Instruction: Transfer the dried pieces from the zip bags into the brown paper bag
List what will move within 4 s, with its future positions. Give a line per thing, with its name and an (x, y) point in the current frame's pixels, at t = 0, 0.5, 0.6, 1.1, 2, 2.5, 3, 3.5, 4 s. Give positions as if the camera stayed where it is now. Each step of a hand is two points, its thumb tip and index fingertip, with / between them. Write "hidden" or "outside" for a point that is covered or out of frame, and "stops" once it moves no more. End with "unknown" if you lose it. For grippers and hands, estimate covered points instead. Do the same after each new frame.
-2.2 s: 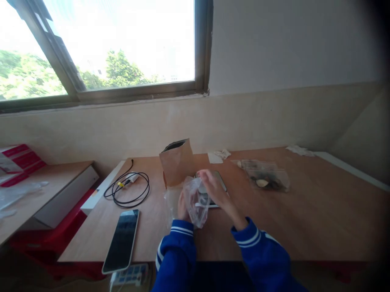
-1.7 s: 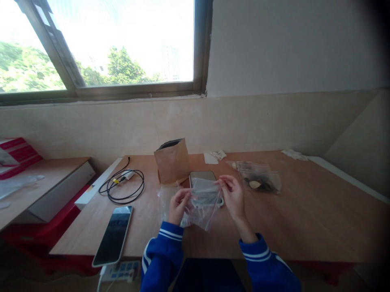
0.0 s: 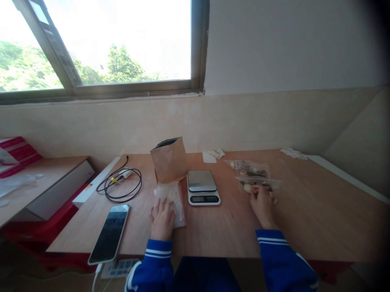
clear zip bag with red seal: (259, 188) (227, 202) (228, 207) (220, 213) (209, 215) (216, 212) (206, 210) (207, 209) (193, 198)
handful of pale and dark dried pieces: (257, 190) (224, 203) (224, 207) (220, 216) (218, 212) (216, 209) (200, 207) (200, 208) (190, 199)
left hand: (170, 211)/(173, 203) (204, 210)/(201, 199) (212, 212)/(210, 209) (216, 212)/(210, 217) (211, 210)/(210, 222) (193, 204)/(197, 217) (191, 203)/(201, 197) (192, 205)/(194, 197) (182, 198)/(184, 190)
right hand: (254, 193)/(252, 190) (240, 200)/(240, 195) (238, 200)/(238, 197) (234, 199)/(235, 198) (208, 213)/(205, 216) (236, 202)/(233, 213) (220, 201)/(220, 211) (213, 202)/(210, 197) (193, 196)/(194, 183)

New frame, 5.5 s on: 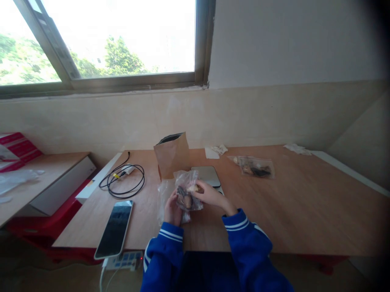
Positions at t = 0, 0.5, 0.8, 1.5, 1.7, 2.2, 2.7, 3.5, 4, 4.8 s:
handful of pale and dark dried pieces: (188, 195) (191, 193) (192, 192) (192, 190) (193, 190) (195, 187) (200, 184) (167, 133) (176, 136) (173, 139)
left hand: (177, 194)/(180, 187) (180, 194)/(180, 186) (181, 194)/(179, 186) (183, 196)/(181, 192) (184, 196)/(182, 195) (180, 194)/(179, 191) unknown
right hand: (191, 192)/(188, 186) (188, 201)/(189, 189) (187, 201)/(188, 188) (192, 191)/(188, 182) (189, 192)/(186, 182) (186, 190)/(186, 181) (191, 186)/(191, 176) (165, 135)/(164, 127) (170, 138)/(170, 131) (168, 141)/(172, 138)

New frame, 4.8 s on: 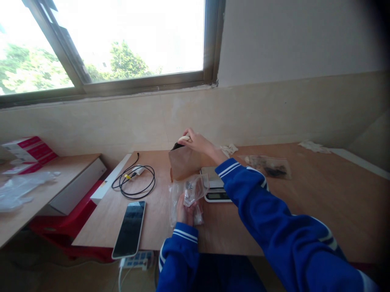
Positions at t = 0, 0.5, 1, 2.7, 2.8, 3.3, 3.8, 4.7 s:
clear zip bag with red seal: (194, 191) (194, 189) (190, 188) (199, 194) (203, 195) (219, 195) (214, 201) (188, 201)
right hand: (179, 141)/(183, 137) (183, 136)/(183, 138) (186, 187)/(186, 188) (206, 163)/(203, 161) (216, 168)/(208, 170) (235, 172)/(233, 174) (227, 177)/(225, 175) (257, 175)/(259, 174)

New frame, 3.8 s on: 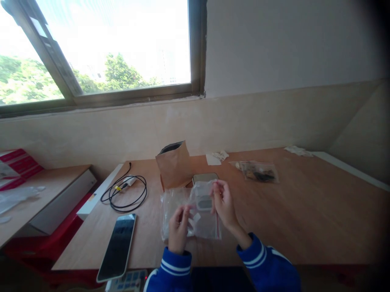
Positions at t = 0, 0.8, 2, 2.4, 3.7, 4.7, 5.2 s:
clear zip bag with red seal: (205, 211) (180, 214) stops
clear zip bag with red seal: (260, 172) (259, 171) (253, 175) (238, 214) (218, 219) (230, 221) (193, 212)
handful of dark and brown dried pieces: (263, 176) (264, 175) (254, 175) (239, 213) hidden (224, 214) (195, 210)
left hand: (189, 209)/(192, 209) (171, 210)/(165, 197) (195, 223)/(201, 219) (214, 223)/(205, 201) (215, 211)/(217, 217) (206, 210)/(215, 219) (191, 196)/(199, 194)
right hand: (217, 186)/(215, 184) (248, 182)/(250, 180) (248, 186)/(249, 186) (253, 198)/(253, 199) (217, 221)/(212, 226) (250, 209)/(237, 206) (253, 207)/(246, 228)

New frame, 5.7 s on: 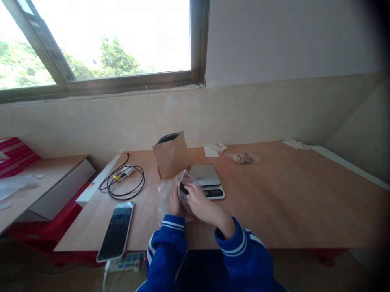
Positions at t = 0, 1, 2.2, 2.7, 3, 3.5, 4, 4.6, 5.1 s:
handful of dark and brown dried pieces: (184, 190) (188, 193) (188, 195) (186, 188) (185, 149) (169, 140) hidden hidden hidden
right hand: (186, 194)/(179, 188) (185, 198)/(184, 191) (186, 200)/(181, 194) (184, 188)/(179, 185) (182, 149)/(178, 144) (170, 140)/(165, 141) (174, 143)/(171, 142) (170, 138)/(174, 137) (173, 137)/(173, 142)

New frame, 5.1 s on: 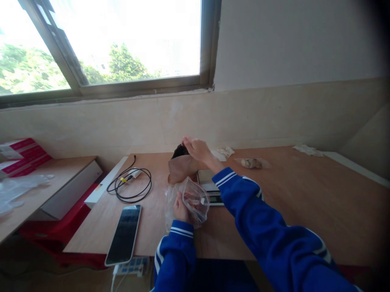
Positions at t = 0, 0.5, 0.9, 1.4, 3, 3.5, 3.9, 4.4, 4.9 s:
clear zip bag with red seal: (194, 201) (194, 202) (194, 202) (195, 205) hidden hidden (197, 206) (204, 204) (187, 204)
small remaining dried pieces: hidden hidden hidden (195, 204) (181, 141) hidden hidden hidden hidden
right hand: (183, 140)/(183, 145) (183, 143)/(184, 147) (192, 197)/(190, 201) (195, 211)/(198, 215) (185, 141)/(180, 143) (184, 145)/(180, 146) (191, 170)/(193, 166) (216, 173)/(218, 181) (246, 173)/(247, 163)

